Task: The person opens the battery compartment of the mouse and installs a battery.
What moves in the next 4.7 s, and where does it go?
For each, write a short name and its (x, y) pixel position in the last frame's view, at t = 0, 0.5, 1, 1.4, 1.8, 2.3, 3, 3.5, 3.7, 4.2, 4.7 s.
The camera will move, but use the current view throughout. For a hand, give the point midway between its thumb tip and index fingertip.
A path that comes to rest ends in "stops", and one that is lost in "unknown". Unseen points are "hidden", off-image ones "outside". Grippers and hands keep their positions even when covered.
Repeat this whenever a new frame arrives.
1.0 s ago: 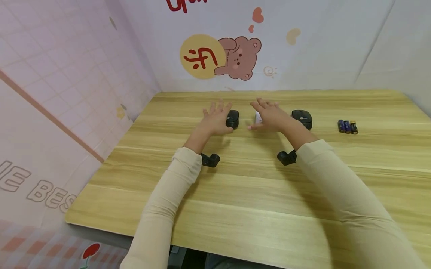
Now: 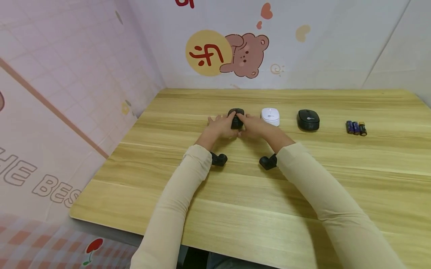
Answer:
black wireless mouse: (236, 118) (236, 119) (238, 115) (242, 113) (247, 109) (255, 113) (261, 115) stops
black battery cover: hidden hidden hidden hidden hidden (256, 101) (263, 100) (263, 102) (263, 101) (264, 99) (265, 97)
left hand: (239, 122) (238, 121) (236, 114) (239, 112) (244, 110) (254, 106) (262, 104) stops
right hand: (238, 123) (237, 123) (240, 117) (246, 114) (252, 108) (259, 104) (264, 104) stops

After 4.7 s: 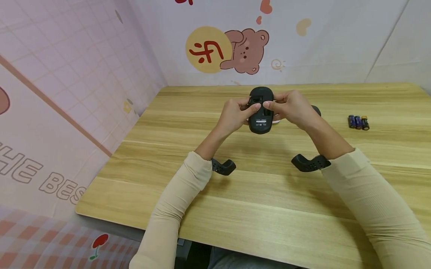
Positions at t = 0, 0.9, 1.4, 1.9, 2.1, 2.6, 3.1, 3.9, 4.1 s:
black wireless mouse: (261, 114) (260, 117) (259, 116) (256, 114) (254, 114) (245, 104) (246, 102) stops
black battery cover: (265, 93) (267, 90) (265, 86) (267, 81) (268, 80) (262, 97) (250, 125) (247, 128) (247, 128)
left hand: (262, 103) (262, 107) (260, 106) (258, 103) (255, 103) (245, 93) stops
right hand: (264, 101) (267, 100) (265, 96) (263, 92) (264, 91) (259, 105) (252, 122) (251, 130) (252, 131)

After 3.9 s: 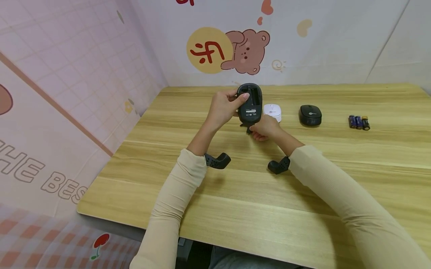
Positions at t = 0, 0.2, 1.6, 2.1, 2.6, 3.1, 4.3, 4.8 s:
black wireless mouse: (250, 103) (250, 103) (253, 106) (253, 107) (253, 107) (254, 107) (256, 110) (257, 111)
blue AA battery: (352, 122) (352, 122) (352, 122) (352, 122) (347, 116) (343, 112) (307, 107) (297, 106)
left hand: (248, 91) (249, 91) (254, 95) (253, 95) (255, 96) (254, 96) (258, 100) (258, 100)
right hand: (252, 130) (253, 130) (350, 105) unknown

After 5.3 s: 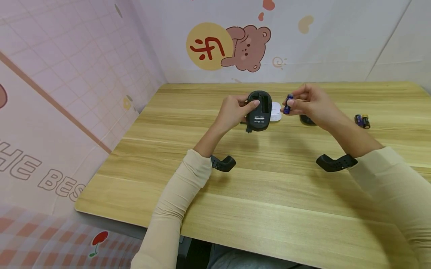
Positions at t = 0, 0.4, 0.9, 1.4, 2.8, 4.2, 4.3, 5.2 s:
blue AA battery: (288, 104) (282, 102) (279, 98) (272, 99) (269, 103) stops
right hand: (291, 98) (286, 96) (282, 91) (277, 93) (274, 98) stops

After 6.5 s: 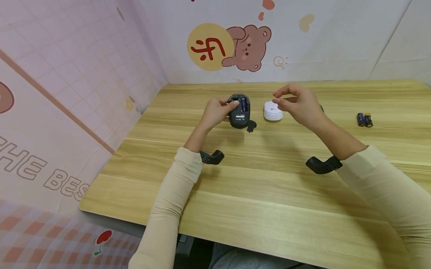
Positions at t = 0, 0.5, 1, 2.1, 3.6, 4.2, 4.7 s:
black wireless mouse: (239, 111) (226, 119) (225, 123) stops
blue AA battery: (244, 105) (230, 114) (230, 118) stops
left hand: (240, 101) (226, 110) (225, 114) (223, 110) (273, 114) (270, 112) (270, 110)
right hand: (276, 98) (278, 100) (278, 100) (284, 100) (277, 112) (278, 111) (279, 104)

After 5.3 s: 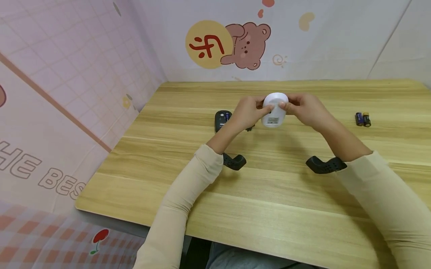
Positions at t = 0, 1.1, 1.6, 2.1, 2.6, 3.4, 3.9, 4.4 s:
white battery cover: (277, 98) (278, 99) (280, 96) (280, 94) (281, 91) (287, 82) (291, 76) (302, 83)
right hand: (280, 101) (279, 104) (278, 108) (278, 106) (277, 105) (282, 95) (291, 89) (301, 93)

